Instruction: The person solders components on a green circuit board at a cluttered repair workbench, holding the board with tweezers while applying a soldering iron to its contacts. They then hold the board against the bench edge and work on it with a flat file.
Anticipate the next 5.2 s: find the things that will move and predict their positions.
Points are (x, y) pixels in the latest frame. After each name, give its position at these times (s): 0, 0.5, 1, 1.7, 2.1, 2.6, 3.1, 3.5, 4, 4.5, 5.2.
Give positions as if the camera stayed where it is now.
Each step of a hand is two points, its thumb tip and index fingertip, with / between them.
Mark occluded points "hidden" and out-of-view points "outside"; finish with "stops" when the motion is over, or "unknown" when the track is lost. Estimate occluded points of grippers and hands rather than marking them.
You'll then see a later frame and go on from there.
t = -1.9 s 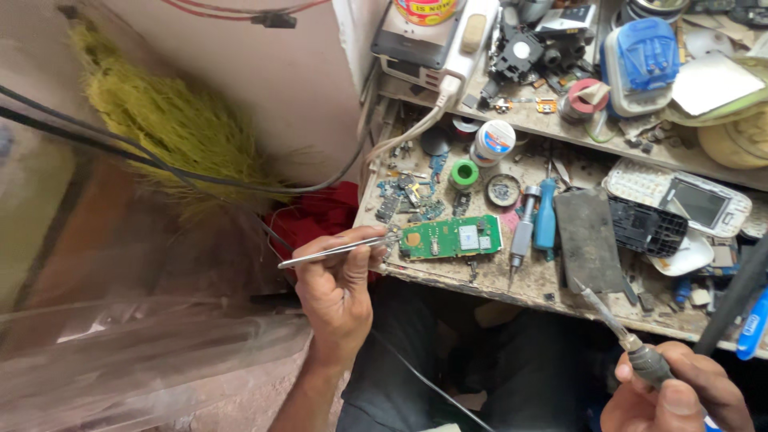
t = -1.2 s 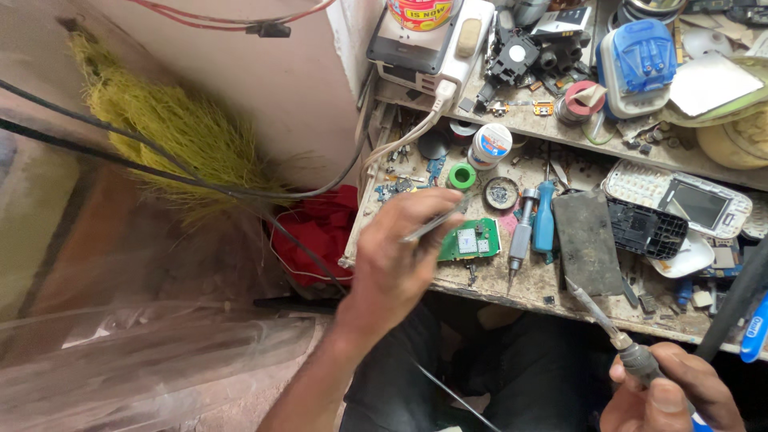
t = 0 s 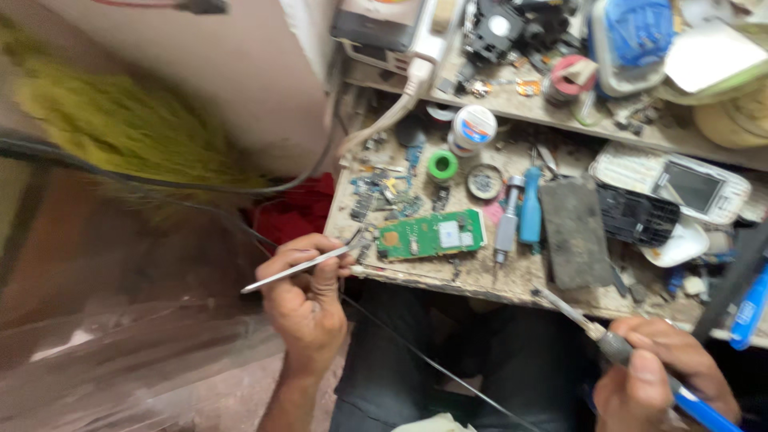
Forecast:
metal tweezers: (300, 266) (299, 271) (300, 269) (299, 266) (308, 262) (307, 254) stops
blue-handled soldering iron: (636, 362) (652, 379) (643, 373) (638, 366) (528, 327) (466, 299) (460, 299) stops
right hand: (645, 356)/(636, 358) (635, 350)/(632, 351) (623, 347)/(619, 345) (625, 344)/(623, 345) (504, 302)/(508, 299) (427, 265)/(436, 261) (420, 265)/(429, 261) stops

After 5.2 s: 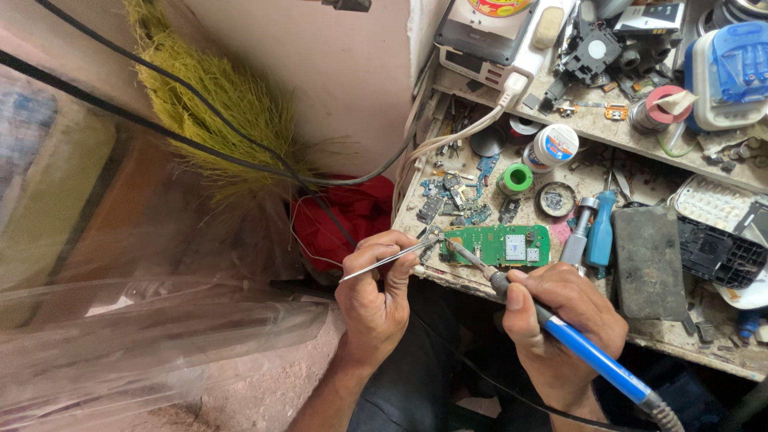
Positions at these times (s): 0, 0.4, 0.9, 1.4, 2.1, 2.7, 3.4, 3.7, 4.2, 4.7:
metal tweezers: (390, 258) (390, 258) (389, 258) (387, 257) (388, 258) (390, 259) (375, 269) (367, 289) outside (620, 293)
blue-handled soldering iron: (551, 322) (551, 322) (551, 322) (549, 320) (552, 322) (554, 326) (630, 419) outside outside (662, 321)
left hand: (413, 258)/(391, 246) (413, 257)/(393, 245) (412, 256)/(392, 244) (412, 256)/(390, 244) (411, 256)/(391, 246) (415, 258)/(392, 248) (406, 267)/(383, 257) (397, 290)/(376, 278) outside (573, 312)/(561, 268)
right hand: (511, 280)/(517, 277) (509, 283)/(516, 276) (509, 281)/(516, 275) (508, 279)/(517, 278) (512, 282)/(521, 278) (514, 285)/(522, 283) (638, 429)/(654, 402) outside/(650, 426) outside (612, 293)/(638, 299)

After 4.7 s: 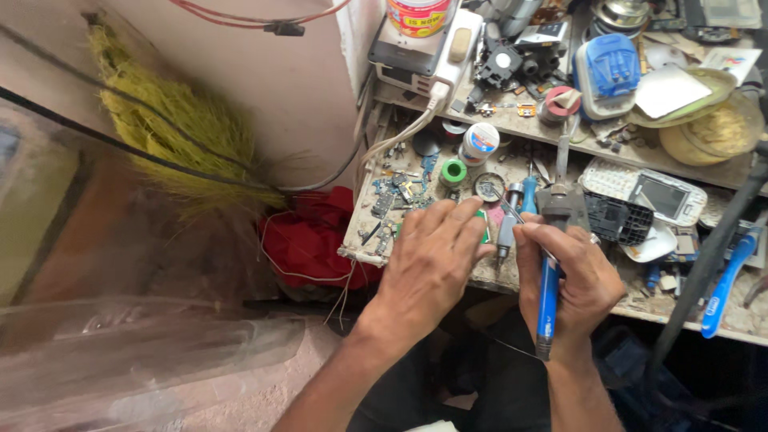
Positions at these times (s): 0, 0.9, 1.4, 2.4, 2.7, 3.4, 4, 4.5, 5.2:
metal tweezers: (523, 224) (508, 249) (430, 252) (416, 250) (404, 263) (354, 273) (370, 242) stops
blue-handled soldering iron: (553, 240) (551, 270) (461, 266) (444, 273) (427, 286) (521, 288) (492, 269) stops
left hand: (494, 248)/(481, 213) (405, 244)/(396, 228) (392, 252)/(391, 229) (390, 254)/(392, 227) (388, 258)/(392, 228) (389, 246)/(380, 224) (399, 226)/(389, 213) stops
right hand: (520, 227)/(534, 225) (510, 259)/(528, 261) (431, 261)/(440, 255) (423, 274)/(418, 265) (422, 298)/(410, 280) (491, 301)/(497, 265) (466, 256)/(473, 237) (463, 255)/(470, 236) (462, 255)/(468, 234)

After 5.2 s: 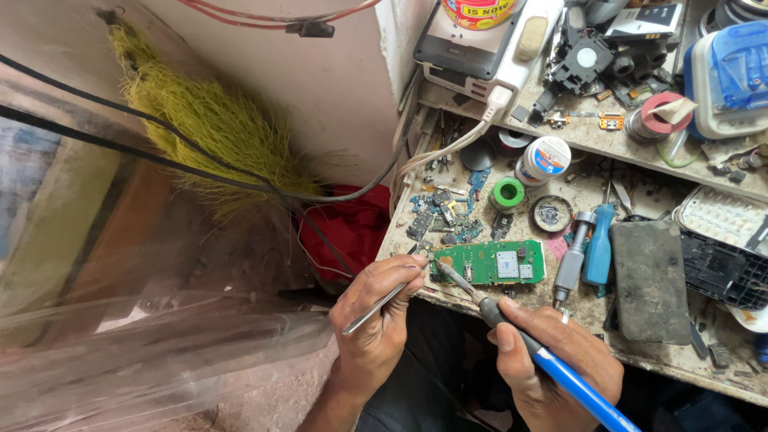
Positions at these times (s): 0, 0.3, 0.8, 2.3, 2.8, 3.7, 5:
blue-handled soldering iron: (533, 348) (530, 347) (530, 347) (540, 365) (539, 362) stops
right hand: (501, 324)/(510, 298) (499, 324)/(508, 299) (499, 324)/(509, 299) (513, 343)/(522, 319) (512, 335)/(523, 314) (510, 336)/(520, 315) (505, 330)/(516, 309)

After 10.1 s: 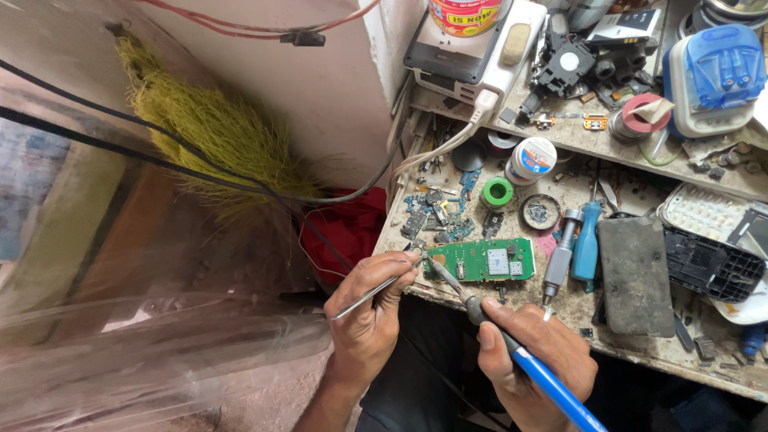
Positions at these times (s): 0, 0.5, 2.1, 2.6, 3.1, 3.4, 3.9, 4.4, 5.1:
right hand: (484, 320)/(492, 300) (484, 319)/(492, 299) (484, 319)/(493, 297) (493, 332)/(501, 311) (501, 324)/(510, 306) (492, 324)/(505, 302) (488, 322)/(501, 300) stops

